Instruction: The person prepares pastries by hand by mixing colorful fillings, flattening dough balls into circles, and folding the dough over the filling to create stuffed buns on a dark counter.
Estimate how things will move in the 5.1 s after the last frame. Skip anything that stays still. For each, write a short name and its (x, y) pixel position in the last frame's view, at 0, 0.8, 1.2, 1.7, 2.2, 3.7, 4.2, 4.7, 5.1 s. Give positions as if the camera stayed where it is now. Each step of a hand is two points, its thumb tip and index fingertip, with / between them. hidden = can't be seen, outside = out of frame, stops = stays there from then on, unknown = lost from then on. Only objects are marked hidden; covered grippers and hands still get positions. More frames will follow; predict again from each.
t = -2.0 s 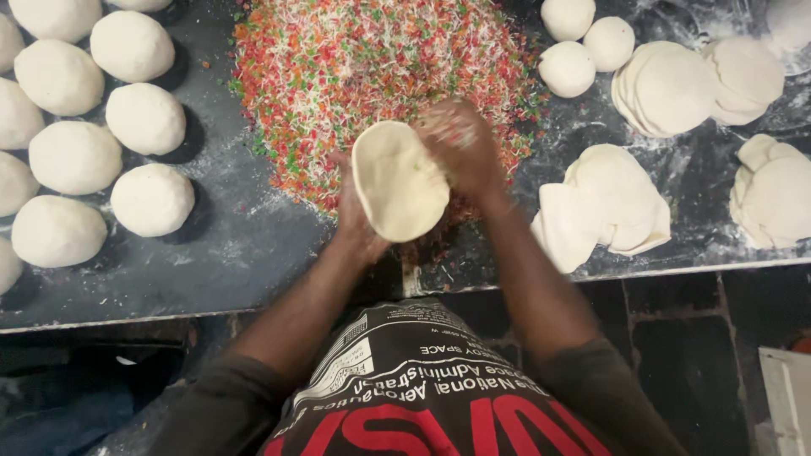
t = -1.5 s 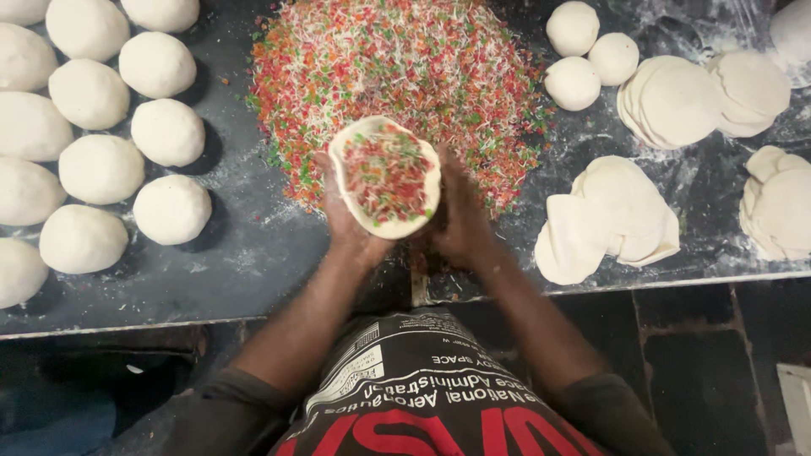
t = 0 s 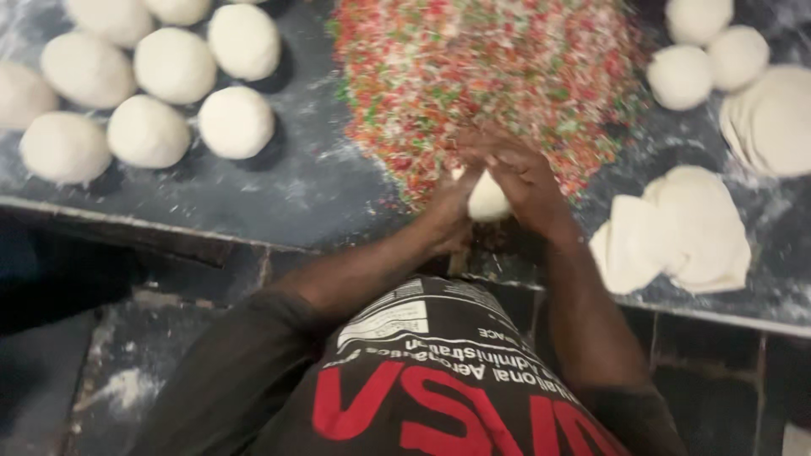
white dough round / stuffed bun: (485, 194) (468, 202) (392, 218) (308, 201) (307, 220) (235, 181) (174, 193) stops
white dough round / stuffed bun: (629, 243) (629, 243) (629, 243) (629, 243) (629, 243) (626, 232) (461, 171) (278, 216) (364, 191)
left hand: (477, 155)/(490, 162) (481, 165)/(503, 170) (410, 176)/(419, 165) (333, 187)/(322, 173) (330, 187)/(324, 184) (252, 183)/(245, 178) (401, 156)/(445, 149) (266, 177)/(321, 158) (325, 159)/(379, 148)
right hand: (494, 168)/(474, 150) (457, 209)/(474, 166) (396, 214)/(384, 178) (339, 209)/(322, 184) (361, 190)/(349, 182) (626, 238)/(661, 240) (512, 209)/(512, 197) (457, 201)/(511, 142) (462, 158)/(467, 118)

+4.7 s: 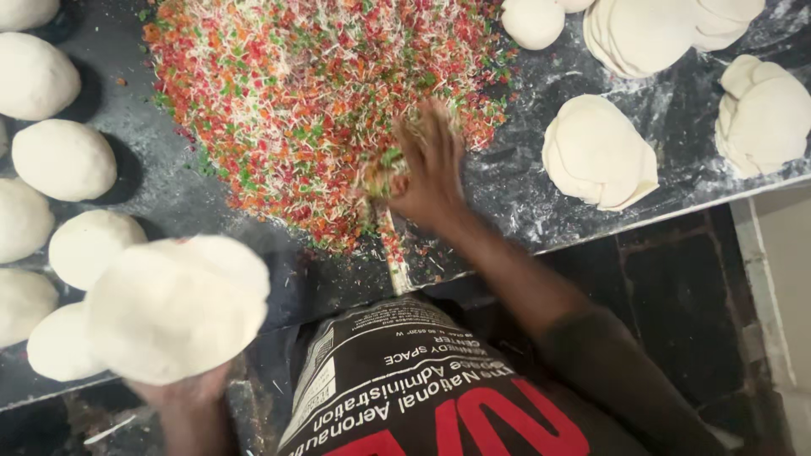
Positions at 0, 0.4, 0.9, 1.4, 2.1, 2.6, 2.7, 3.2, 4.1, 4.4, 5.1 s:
white dough round / stuffed bun: (177, 308) (257, 244) (340, 195) (294, 177) (360, 187) (344, 197) (348, 199) (360, 210) (373, 216) (381, 227) (306, 251)
left hand: (140, 277)/(198, 226) (202, 227)/(259, 189) (277, 159)/(342, 134) (236, 148)/(293, 114) (336, 149)/(366, 146) (328, 153)/(355, 153) (328, 150)/(353, 146) (333, 155)/(377, 154) (376, 157)/(414, 160) (400, 178)/(419, 164) (330, 193)/(346, 179)
right hand: (374, 201)/(403, 120) (365, 153)/(350, 111) (363, 130)/(369, 97) (367, 189)/(389, 119) (359, 185)/(362, 174) (350, 188)/(359, 161) (355, 210)/(363, 170) (356, 210)/(360, 183) (383, 193)/(374, 164) (383, 222)/(374, 178) (320, 226)/(308, 194)

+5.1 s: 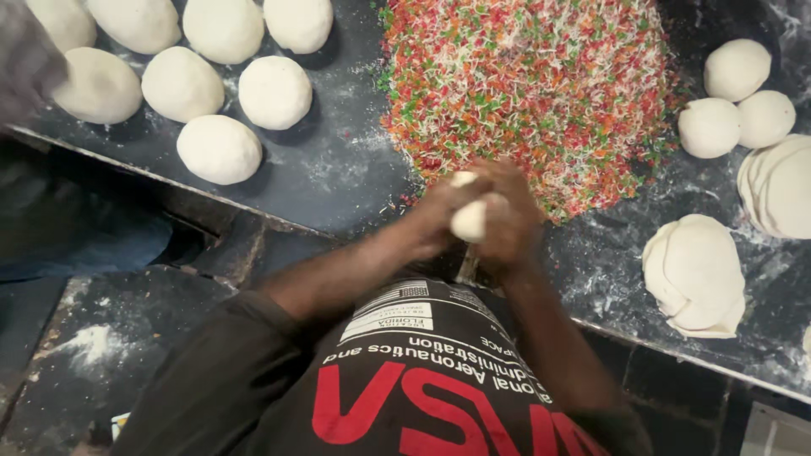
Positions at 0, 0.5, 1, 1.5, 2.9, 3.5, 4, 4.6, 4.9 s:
white dough round / stuffed bun: (469, 210) (375, 189) (363, 188) (352, 169) hidden hidden hidden hidden hidden
white dough round / stuffed bun: (694, 272) (694, 272) (694, 272) (694, 272) (694, 272) (667, 258) (677, 251) (540, 173) (349, 174)
left hand: (488, 180)/(495, 179) (379, 178)/(374, 163) (377, 177)/(373, 159) (328, 147)/(349, 132) (477, 142)/(472, 94) (457, 202)/(456, 188) (464, 211)/(465, 199) (423, 161)/(476, 148) (282, 174)/(334, 139)
right hand: (488, 198)/(482, 171) (372, 184)/(379, 169) (373, 193)/(370, 174) (410, 172)/(407, 144) (708, 273)/(716, 269) (698, 243)/(707, 244) (698, 219)/(708, 217) (540, 233)/(549, 212) (449, 227)/(447, 211)

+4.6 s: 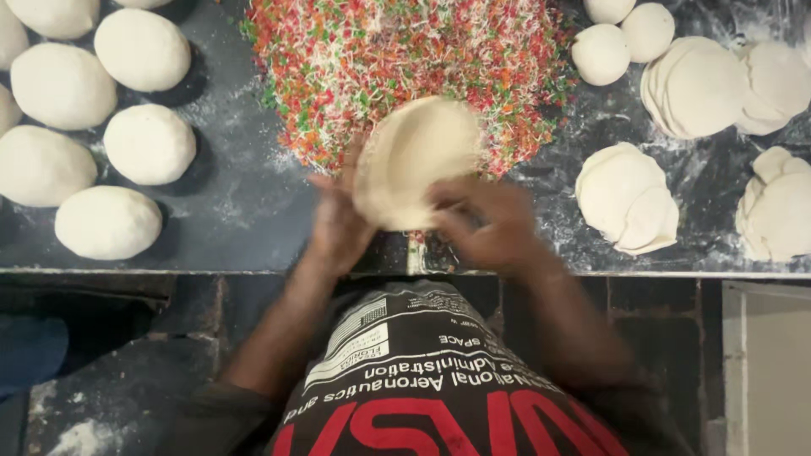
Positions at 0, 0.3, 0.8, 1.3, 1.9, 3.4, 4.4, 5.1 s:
white dough round / stuffed bun: (417, 162) (240, 210) (259, 265) (332, 224) (417, 188) (445, 196) (404, 217) (347, 236)
left hand: (310, 177)/(368, 146) (153, 235)/(210, 179) (178, 265)/(232, 212) (266, 213)/(316, 189) (354, 153)/(414, 144) (421, 143)/(440, 139) (426, 148)/(453, 164) (374, 177)/(389, 168)
right hand: (450, 217)/(452, 193) (374, 230)/(367, 214) (508, 111)/(531, 86) (455, 153)/(450, 104) (440, 139)/(448, 115) (447, 164)/(442, 148) (415, 200)/(423, 156) (369, 206)/(358, 180)

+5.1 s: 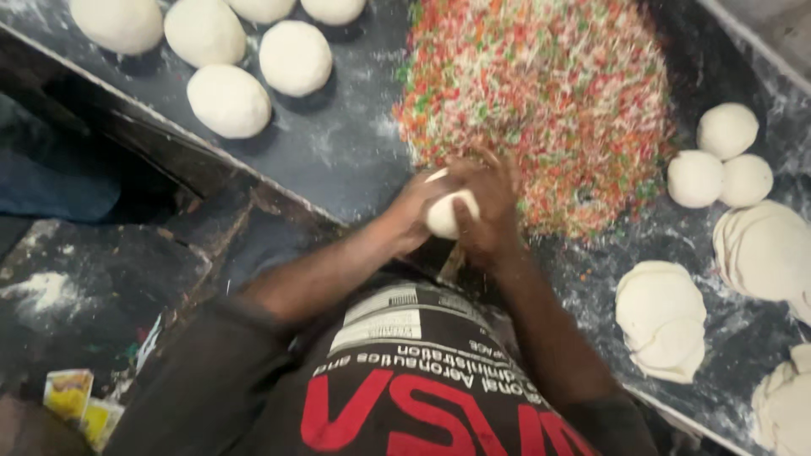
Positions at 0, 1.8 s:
left hand: (462, 174)/(474, 173) (390, 175)/(377, 155)
right hand: (464, 195)/(454, 171) outside

